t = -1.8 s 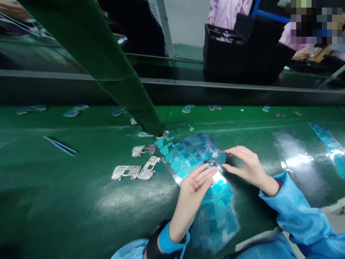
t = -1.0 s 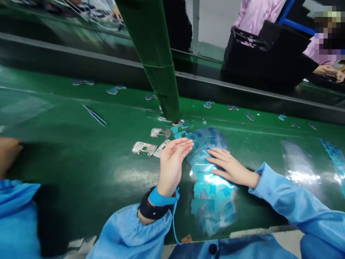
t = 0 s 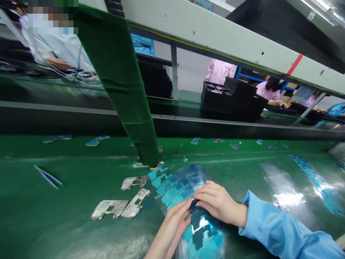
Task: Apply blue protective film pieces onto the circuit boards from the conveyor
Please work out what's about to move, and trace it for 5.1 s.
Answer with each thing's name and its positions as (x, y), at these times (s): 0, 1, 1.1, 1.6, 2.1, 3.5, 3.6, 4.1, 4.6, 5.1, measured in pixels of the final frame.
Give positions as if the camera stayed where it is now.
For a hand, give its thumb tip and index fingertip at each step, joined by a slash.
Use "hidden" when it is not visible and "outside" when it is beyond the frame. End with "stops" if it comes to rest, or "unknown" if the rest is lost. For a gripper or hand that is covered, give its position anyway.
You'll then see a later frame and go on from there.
silver phone circuit board: (161, 149) (161, 149) (161, 149) (161, 149) (161, 149) (184, 151) (181, 169) (190, 199) (201, 194) (198, 189)
blue protective film piece: hidden (192, 198) (191, 202) (194, 194) (189, 193) (186, 142) (182, 155) (207, 189) (208, 204) (206, 206)
clear backing sheet of blue film pieces: (198, 219) (203, 238) (203, 241) (203, 239) (200, 235) stops
left hand: (195, 201)/(194, 200) (188, 206)/(188, 218) (188, 208)/(187, 223) (184, 200)/(184, 201) (179, 195)/(180, 200) (177, 189)/(179, 185) (176, 187)/(177, 179) (191, 194)/(186, 185) (199, 206)/(199, 193) (204, 222)/(203, 197)
right hand: (196, 205)/(192, 200) (194, 195)/(196, 199) (191, 197)/(192, 202) (195, 192)/(196, 193) (194, 188)/(198, 189) (189, 154)/(190, 140) (190, 169)/(189, 151) (222, 186)/(217, 187) (217, 198)/(218, 196) (217, 201)/(216, 197)

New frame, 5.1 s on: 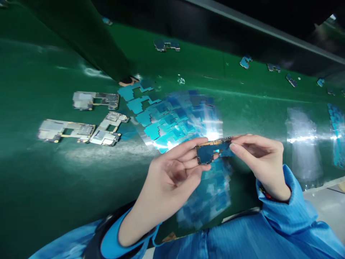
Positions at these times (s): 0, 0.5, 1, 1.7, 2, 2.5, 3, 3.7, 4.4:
left hand: (210, 172)/(210, 141) (208, 168)/(210, 141) (209, 170)/(211, 141) (207, 165)/(210, 140) (207, 164)/(210, 141) (208, 162)/(210, 140) (208, 157)/(210, 141) (208, 161)/(210, 142) (207, 162)/(209, 140)

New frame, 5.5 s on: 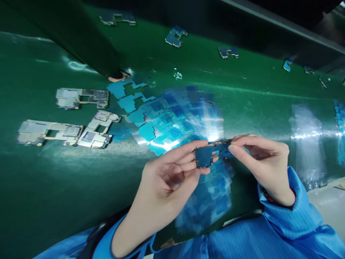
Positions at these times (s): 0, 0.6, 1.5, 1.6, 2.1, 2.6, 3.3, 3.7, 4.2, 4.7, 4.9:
silver phone circuit board: (213, 153) (214, 153) (227, 153) (227, 153) hidden hidden hidden hidden hidden hidden hidden
blue protective film piece: (212, 155) (213, 153) (226, 154) (227, 154) hidden hidden hidden hidden hidden hidden hidden
clear backing sheet of blue film pieces: (205, 176) (205, 176) (205, 176) (205, 176) (205, 176) (205, 176) (196, 194) (199, 195) (203, 188) stops
left hand: (207, 167)/(210, 141) (208, 161)/(211, 142) (211, 157)/(207, 140) (210, 156)/(206, 140) (207, 154)/(200, 131) (185, 141)/(186, 128) (192, 146)/(194, 160) (202, 146)/(207, 147) (191, 138)/(193, 139) (195, 144)/(199, 136) (198, 149)/(203, 140)
right hand: (230, 149)/(230, 147) (230, 149)/(231, 148) (231, 144)/(234, 143) (235, 141)/(236, 140) (233, 141)/(225, 144) unknown

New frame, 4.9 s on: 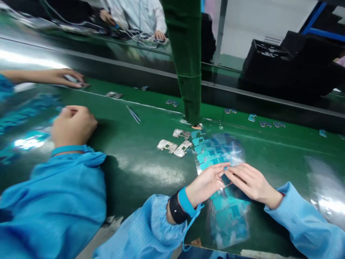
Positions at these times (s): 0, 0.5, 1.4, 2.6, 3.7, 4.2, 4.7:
silver phone circuit board: (167, 146) (167, 146) (167, 146) (167, 146) (227, 164) (232, 167) (236, 170)
blue protective film piece: hidden hidden (232, 174) (245, 171) (247, 171) (244, 170) (237, 171)
clear backing sheet of blue film pieces: (228, 197) (227, 195) (225, 193) (227, 184) stops
left hand: (227, 168)/(230, 163) (225, 163)/(227, 160) (228, 173)/(232, 182) (170, 145)/(166, 142) (222, 157)/(222, 154) (229, 163)/(229, 157) (229, 175)/(234, 160)
right hand: (234, 182)/(226, 175) (233, 181)/(226, 180) (234, 171)/(233, 173) (256, 174)/(256, 173) (257, 173)/(257, 169) (253, 168)/(254, 168) (247, 171)/(250, 168)

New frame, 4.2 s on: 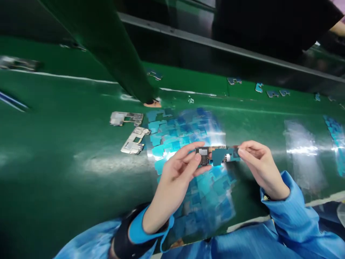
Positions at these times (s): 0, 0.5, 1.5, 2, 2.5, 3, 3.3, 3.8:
silver phone circuit board: (210, 155) (217, 154) (214, 152) (213, 151) (213, 151) (213, 150) (214, 150) (218, 150)
blue protective film piece: (225, 155) (218, 153) (214, 152) (213, 152) (213, 152) (213, 148) (214, 148) (219, 148)
left hand: (204, 153)/(205, 143) (206, 167)/(211, 147) (212, 167)/(211, 148) (212, 168)/(210, 147) (212, 168)/(210, 148) (210, 163)/(210, 146) stops
right hand: (237, 152)/(238, 150) (230, 156)/(233, 152) (228, 153)/(231, 152) stops

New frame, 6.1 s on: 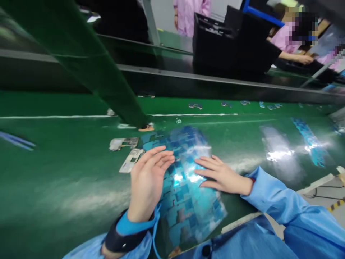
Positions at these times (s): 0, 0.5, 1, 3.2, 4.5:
silver phone circuit board: (111, 112) (111, 112) (111, 112) (111, 112) (182, 105)
blue protective film piece: hidden hidden hidden (204, 162) (221, 149)
clear backing sheet of blue film pieces: (198, 186) (196, 183) (192, 184) (192, 177) (197, 174)
left hand: (163, 155)/(163, 149) (203, 171)/(209, 174) (197, 164)/(198, 168) (188, 168)/(196, 172) (184, 102)/(180, 98)
right hand: (201, 191)/(193, 175) (201, 177)/(195, 165) (203, 178)/(198, 170) (214, 164)/(216, 166) (235, 153)/(234, 153)

